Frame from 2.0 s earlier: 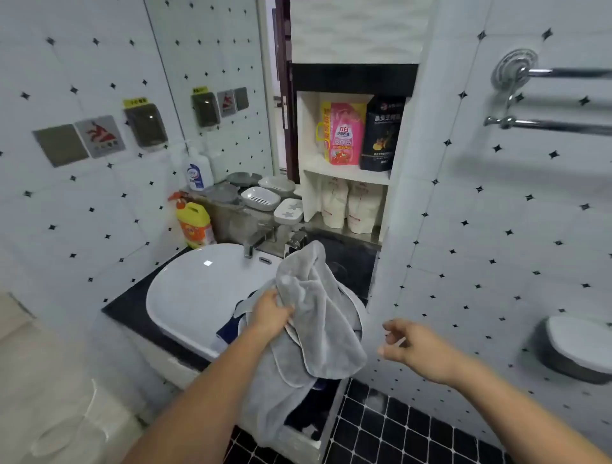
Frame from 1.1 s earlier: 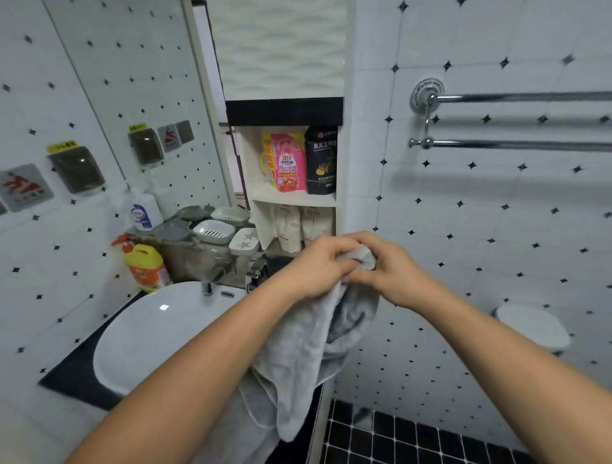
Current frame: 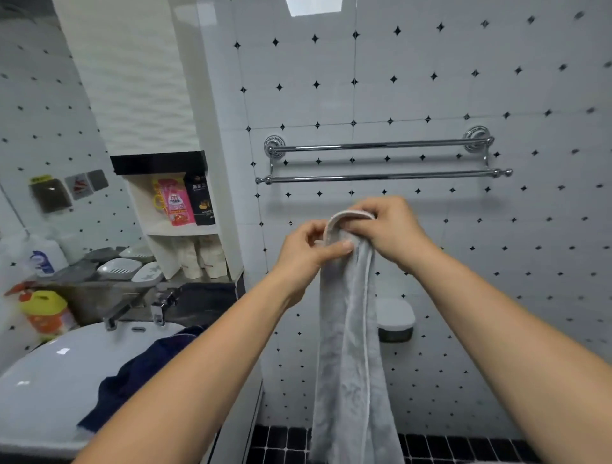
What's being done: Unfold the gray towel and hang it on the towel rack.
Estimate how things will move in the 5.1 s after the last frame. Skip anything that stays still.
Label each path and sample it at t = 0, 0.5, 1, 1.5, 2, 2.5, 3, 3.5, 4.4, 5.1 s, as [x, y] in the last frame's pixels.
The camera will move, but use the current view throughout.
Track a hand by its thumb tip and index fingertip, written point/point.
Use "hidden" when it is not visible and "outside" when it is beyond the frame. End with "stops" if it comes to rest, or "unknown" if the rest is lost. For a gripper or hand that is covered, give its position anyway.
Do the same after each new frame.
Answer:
gray towel: [351, 354] [362, 339] [323, 320] [336, 312] [362, 314] [347, 285] [339, 288] [352, 295] [348, 284] [340, 278]
left hand: [350, 247]/[340, 235] [331, 295]/[333, 293] [304, 283]/[304, 277] [258, 293]/[255, 299] [309, 235]/[312, 241] [343, 223]/[346, 224] [345, 219]/[347, 224] [346, 231]/[349, 232] [342, 217]/[345, 209] [281, 215]/[281, 211]
right hand: [344, 227]/[341, 224] [393, 219]/[390, 194] [360, 221]/[353, 217] [397, 206]/[393, 198] [403, 235]/[404, 235] [346, 217]/[346, 220] [343, 215]/[342, 215] [346, 234]/[349, 220] [353, 259]/[353, 260] [421, 221]/[429, 223]

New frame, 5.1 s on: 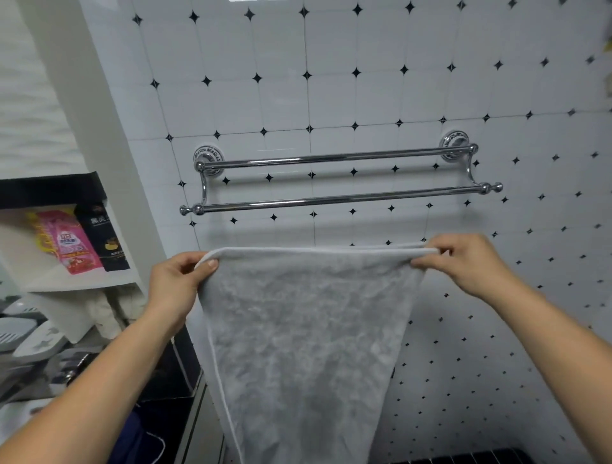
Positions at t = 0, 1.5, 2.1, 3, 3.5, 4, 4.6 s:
gray towel: [306, 354] [325, 428] [313, 396] [323, 360] [320, 300] [322, 244] [321, 210]
left hand: [216, 262]/[216, 257] [247, 379]/[252, 373] [241, 320]/[241, 317] [230, 277]/[229, 279] [230, 236]/[230, 238] [247, 183]/[246, 181] [250, 163]/[244, 147]
right hand: [410, 262]/[420, 264] [399, 317]/[399, 313] [405, 287]/[406, 282] [414, 281]/[411, 272] [389, 226]/[392, 229] [393, 175]/[395, 172] [400, 150]/[405, 150]

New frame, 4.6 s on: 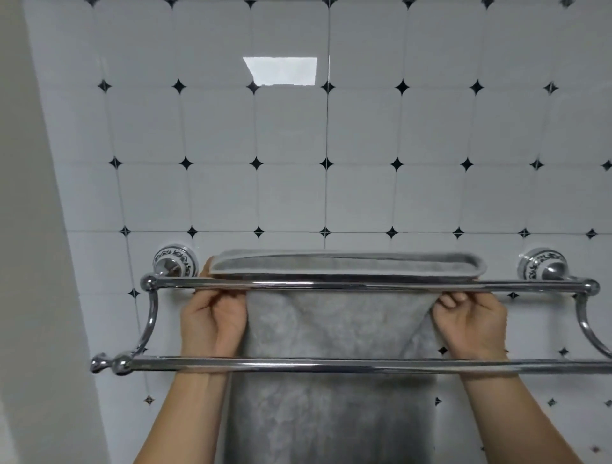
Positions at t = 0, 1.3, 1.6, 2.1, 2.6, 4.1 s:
gray towel: [335, 383] [343, 350] [339, 381] [328, 402] [322, 408] [346, 450]
left hand: [227, 280]/[219, 260] [226, 279]/[224, 299] [230, 305]/[235, 311] [228, 450]/[230, 448] outside [204, 332]/[182, 334]
right hand: [472, 286]/[476, 280] [464, 290]/[450, 314] [451, 329]/[448, 347] [446, 455]/outside outside [493, 363]/[485, 351]

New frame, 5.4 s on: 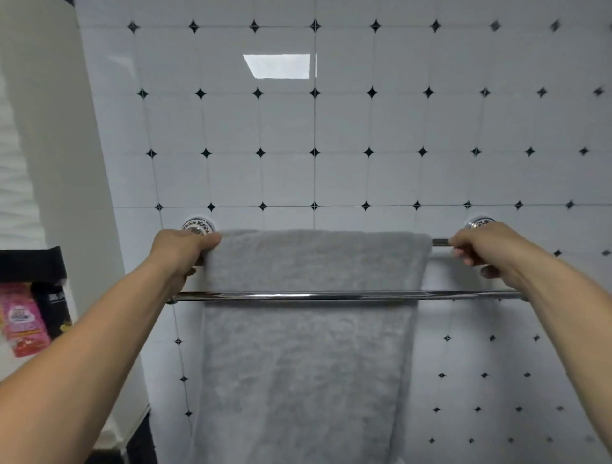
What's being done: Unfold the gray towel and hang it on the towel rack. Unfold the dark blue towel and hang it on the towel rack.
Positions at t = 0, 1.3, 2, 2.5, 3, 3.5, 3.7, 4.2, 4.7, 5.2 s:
gray towel: [311, 340] [321, 361] [306, 364] [304, 353] [315, 356] [309, 360] [311, 357] [315, 366] [267, 428] [267, 428]
left hand: [223, 238]/[214, 241] [234, 264]/[218, 261] [225, 253]/[211, 251] [228, 239]/[219, 240] [215, 244]/[207, 252] [222, 256]/[210, 258] [220, 256]/[204, 245] [209, 243]/[210, 235] [170, 399]/[170, 380] outside
right hand: [451, 243]/[453, 247] [421, 249]/[443, 249] [419, 264]/[432, 264] [417, 244]/[429, 254] [423, 235]/[435, 245] [419, 248]/[433, 247] [420, 250]/[440, 243] [416, 250]/[432, 242] [233, 374]/[240, 361] outside

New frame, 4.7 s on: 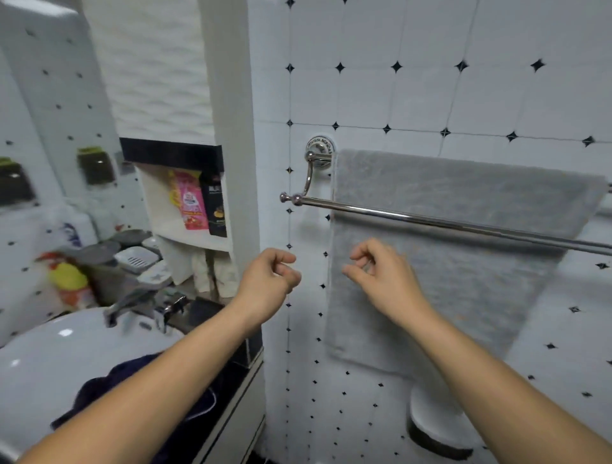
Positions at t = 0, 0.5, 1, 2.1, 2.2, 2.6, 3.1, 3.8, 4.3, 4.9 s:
dark blue towel: [120, 387] [120, 387] [116, 398] [281, 418] [327, 445] outside outside [416, 462] [355, 453] outside
left hand: [294, 274]/[294, 261] [102, 378]/[108, 366] [65, 405]/[81, 397] [342, 293]/[353, 297] [372, 298]/[385, 299] [482, 355]/[496, 297] [506, 215]/[508, 221] [399, 159]/[398, 187] [317, 185]/[323, 186] [413, 297]/[406, 317]
right hand: [343, 269]/[351, 260] [169, 362]/[176, 357] [136, 434]/[169, 424] [341, 370]/[372, 322] [414, 347]/[409, 336] [505, 276]/[494, 284] [493, 398]/[488, 385] outside outside [418, 317]/[442, 308]

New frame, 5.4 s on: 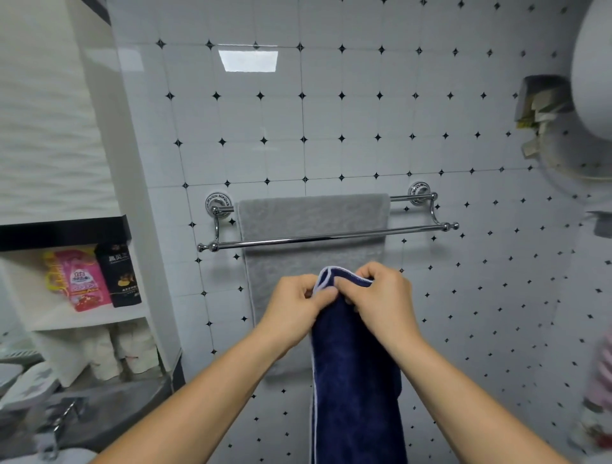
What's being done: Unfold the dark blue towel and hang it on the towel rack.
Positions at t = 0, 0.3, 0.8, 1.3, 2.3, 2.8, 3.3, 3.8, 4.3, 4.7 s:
dark blue towel: [354, 383] [307, 379] [241, 371] [281, 387] outside [317, 444] outside [294, 438] [300, 429] [299, 424]
left hand: [334, 287]/[338, 298] [288, 266]/[298, 273] [205, 243]/[212, 248] [206, 292]/[207, 297] [257, 412]/[249, 414] [231, 315]/[226, 318] [227, 314]/[224, 322] [231, 303]/[232, 314] [222, 305]/[219, 313] [222, 308]/[222, 316]
right hand: [337, 280]/[355, 292] [325, 343]/[338, 341] [329, 399]/[344, 391] [379, 312]/[390, 312] [408, 364]/[406, 362] [399, 316]/[409, 317] [400, 399]/[402, 389] [387, 383]/[390, 374] [400, 332]/[405, 323] [399, 331]/[406, 322]

